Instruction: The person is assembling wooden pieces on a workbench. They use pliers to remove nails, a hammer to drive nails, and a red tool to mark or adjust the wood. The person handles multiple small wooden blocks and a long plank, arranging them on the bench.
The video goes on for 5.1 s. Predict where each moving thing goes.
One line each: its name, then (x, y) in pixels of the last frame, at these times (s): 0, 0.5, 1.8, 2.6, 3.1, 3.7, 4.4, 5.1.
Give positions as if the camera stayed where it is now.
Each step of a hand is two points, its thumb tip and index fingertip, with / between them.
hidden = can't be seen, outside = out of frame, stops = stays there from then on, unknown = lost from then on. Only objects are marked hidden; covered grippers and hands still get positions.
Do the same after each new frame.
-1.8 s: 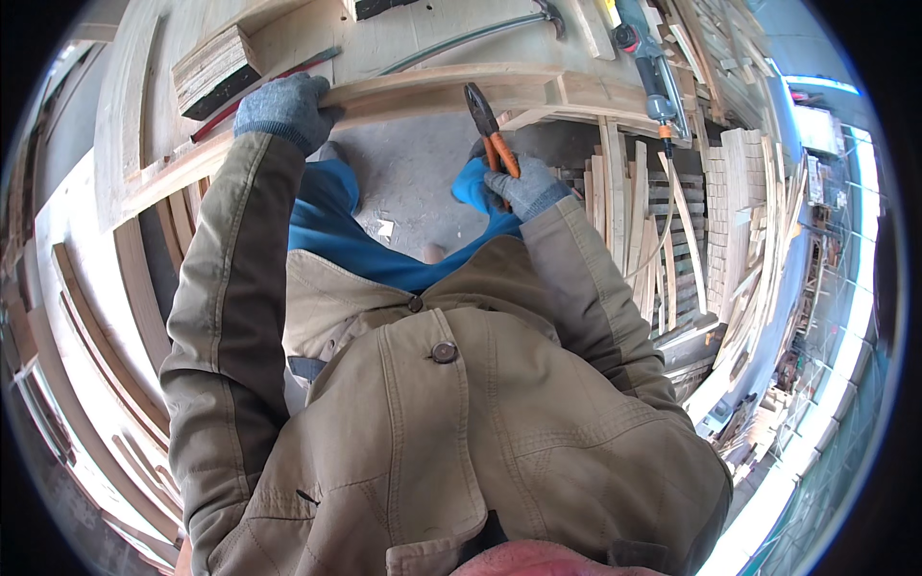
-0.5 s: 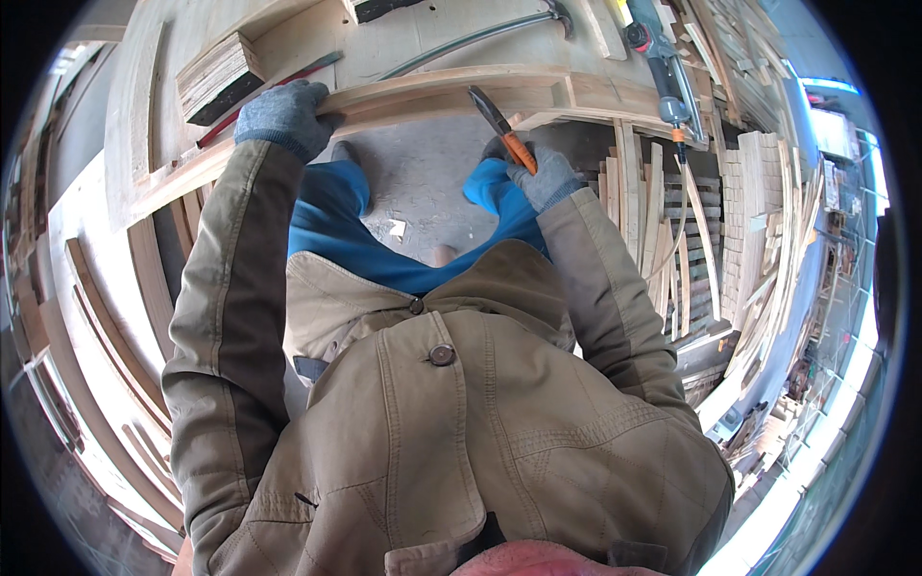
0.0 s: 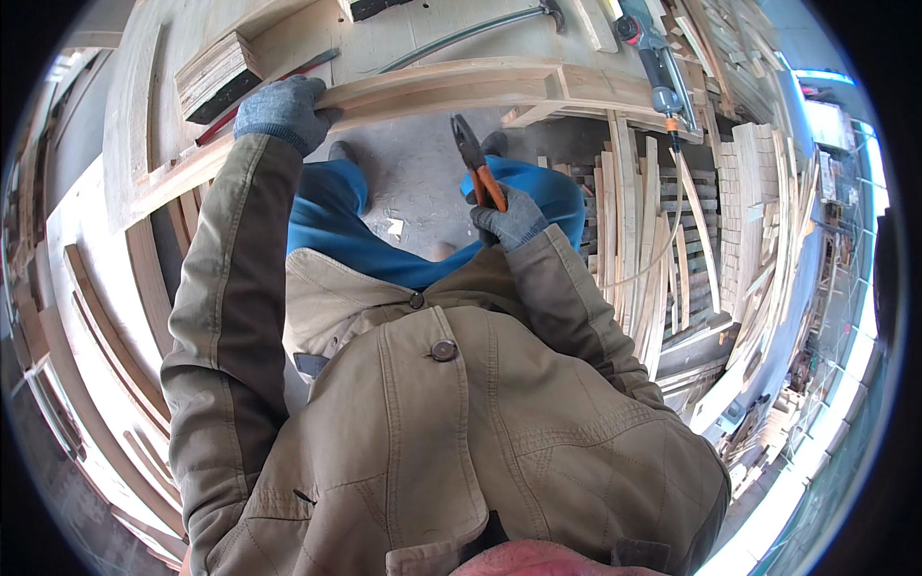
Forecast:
orange-handled pliers: (477, 166) (467, 173) (460, 173) (476, 179) stops
right hand: (470, 212)/(470, 199) (465, 219)/(458, 200) (458, 211)/(452, 205) (472, 206)/(463, 200) stops

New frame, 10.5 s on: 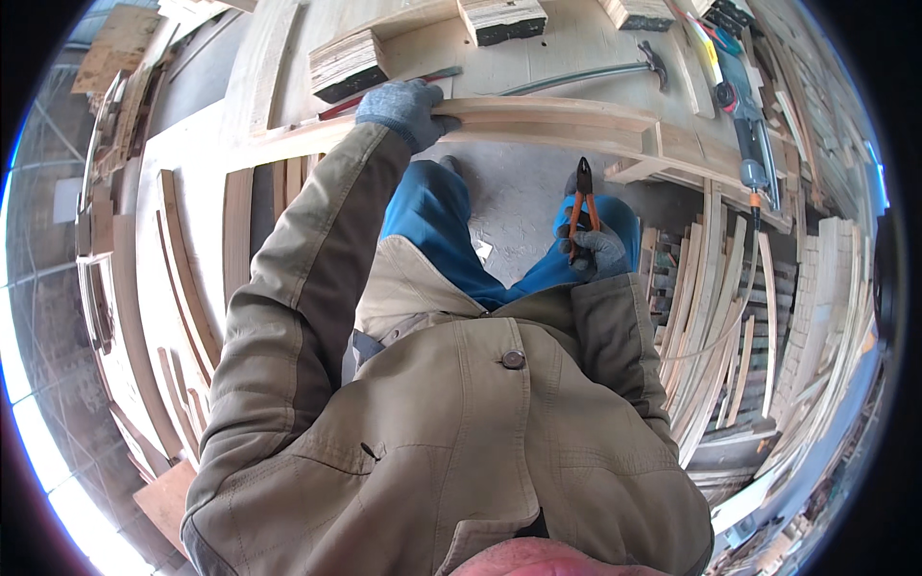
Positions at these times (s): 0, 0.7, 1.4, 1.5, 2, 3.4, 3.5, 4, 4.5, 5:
orange-handled pliers: (583, 199) (579, 200) (570, 200) (569, 198) (566, 201) (560, 204) (563, 204) (572, 204) (567, 203) (563, 201)
long curved wooden strip: (468, 118) (464, 115) (357, 72) (254, 134) (230, 258) hidden hidden hidden hidden hidden
red chisel bar: (360, 99) (360, 99) (360, 99) (360, 99) (360, 99) (360, 99) (360, 99) (360, 99) (411, 81) (414, 82)
left hand: (453, 126)/(431, 106) (310, 145)/(302, 103) (279, 210)/(271, 205) (263, 239)/(258, 237) (279, 315)/(282, 324) (343, 283)/(337, 274) (337, 261)/(331, 253) (359, 176)/(351, 158) (350, 115)/(345, 86) (351, 108)/(354, 93)
right hand: (577, 234)/(570, 213) (570, 235)/(566, 214) (564, 231)/(560, 216) (564, 230)/(561, 216) (562, 231)/(559, 217) (549, 234)/(549, 223) (550, 233)/(550, 223) (559, 233)/(558, 221) (555, 230)/(552, 222) (552, 231)/(548, 218)

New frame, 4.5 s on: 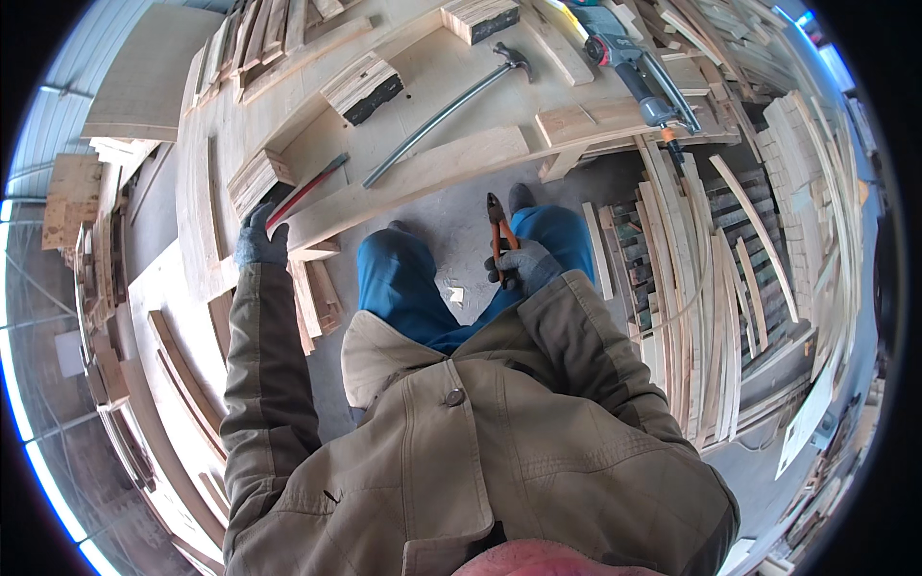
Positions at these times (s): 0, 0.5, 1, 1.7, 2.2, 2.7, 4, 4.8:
orange-handled pliers: (498, 228) (495, 226) (495, 227) (497, 225) (499, 225) (499, 225) (581, 121) (569, 92)
red chisel bar: (307, 189) (313, 187) (321, 177) (362, 158) (375, 155) (341, 157) (350, 130) (342, 141)
left hand: (283, 226)/(269, 203) (283, 219)/(282, 205) (293, 209)/(293, 195) (330, 184)/(332, 172) (348, 177)/(350, 165) (319, 193)/(326, 168) (323, 159)/(313, 149) (339, 167)/(331, 145)
right hand: (496, 257)/(493, 251) (495, 259)/(489, 248) (493, 260)/(488, 248) (498, 260)/(493, 250) (502, 260)/(496, 251) (501, 259)/(496, 251) (569, 157)/(592, 136) (583, 122)/(610, 97)

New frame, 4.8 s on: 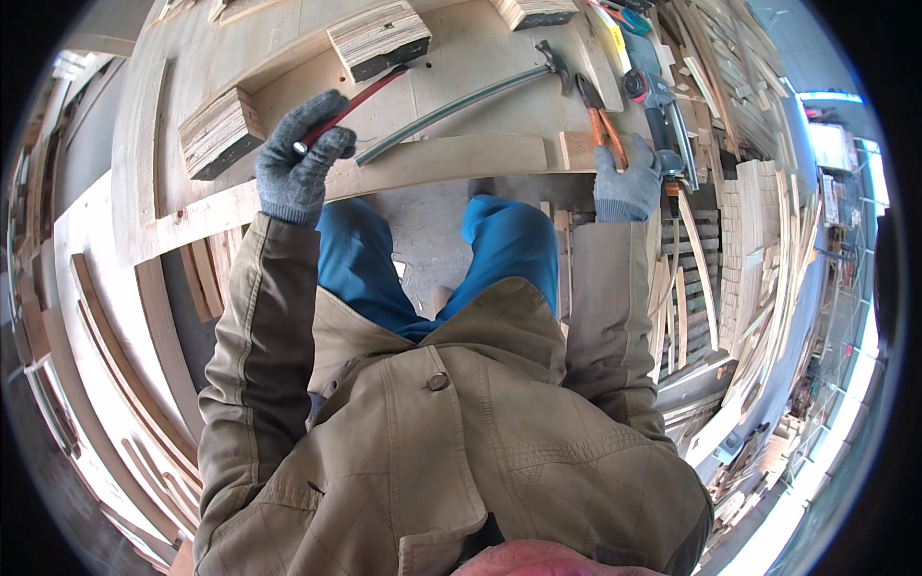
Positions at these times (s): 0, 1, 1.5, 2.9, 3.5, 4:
red chisel bar: (353, 104) (143, 136) (150, 116) (136, 62) (147, 47) (156, 41)
steel claw hammer: (461, 104) (467, 105) (469, 103) outside outside (176, 57)
left hand: (339, 135)/(333, 103) (104, 138)/(119, 133) (117, 90)/(132, 96) (152, 35)/(166, 53) (162, 20)/(177, 44) (168, 19)/(187, 34)
right hand: (600, 150)/(635, 137) (451, 110)/(477, 86) (448, 104)/(472, 88) (463, 73)/(481, 16) (271, 85)/outside (264, 130)/(243, 64)

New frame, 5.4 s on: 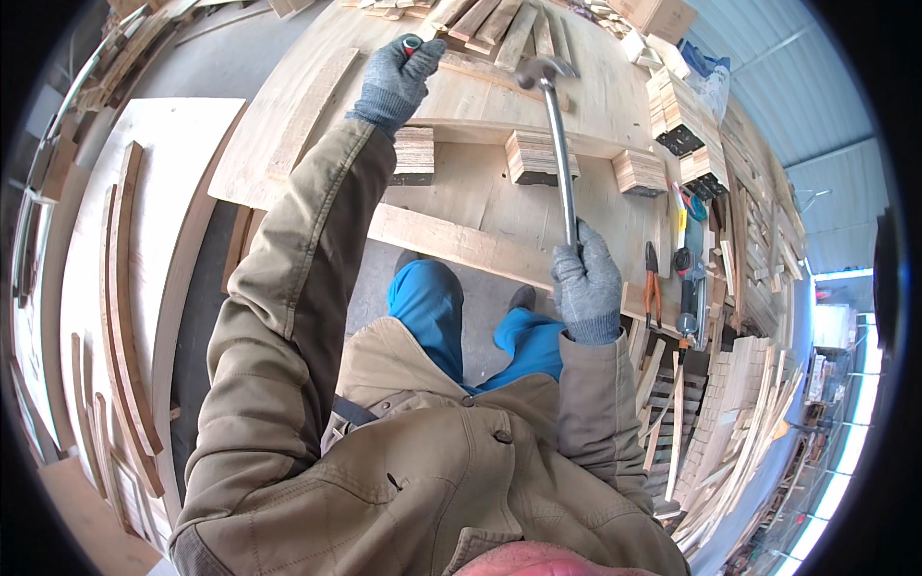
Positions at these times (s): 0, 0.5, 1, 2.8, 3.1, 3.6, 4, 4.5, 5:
red chisel bar: (409, 50) (405, 102) (414, 119) (412, 140) (399, 112) (383, 100) (390, 115) (392, 120) (388, 125)
steel claw hammer: (562, 161) (557, 234) (551, 242) (539, 253) (538, 249) (536, 251) (538, 250) (527, 258) (506, 183)
left hand: (443, 43)/(431, 66) (441, 15)/(427, 48) (426, 46)/(420, 81) (429, 156)/(424, 175) (395, 41)/(389, 82) (374, 20)/(366, 55) (354, 48)/(350, 90) (359, 53)/(360, 94) (366, 56)/(366, 99)
right hand: (560, 248)/(566, 221) (556, 296)/(562, 281) (545, 303)/(554, 287) (530, 306)/(540, 299) (524, 304)/(535, 301) (518, 304)/(530, 300) (514, 305)/(522, 298) (509, 310)/(515, 312) (477, 272)/(483, 271)

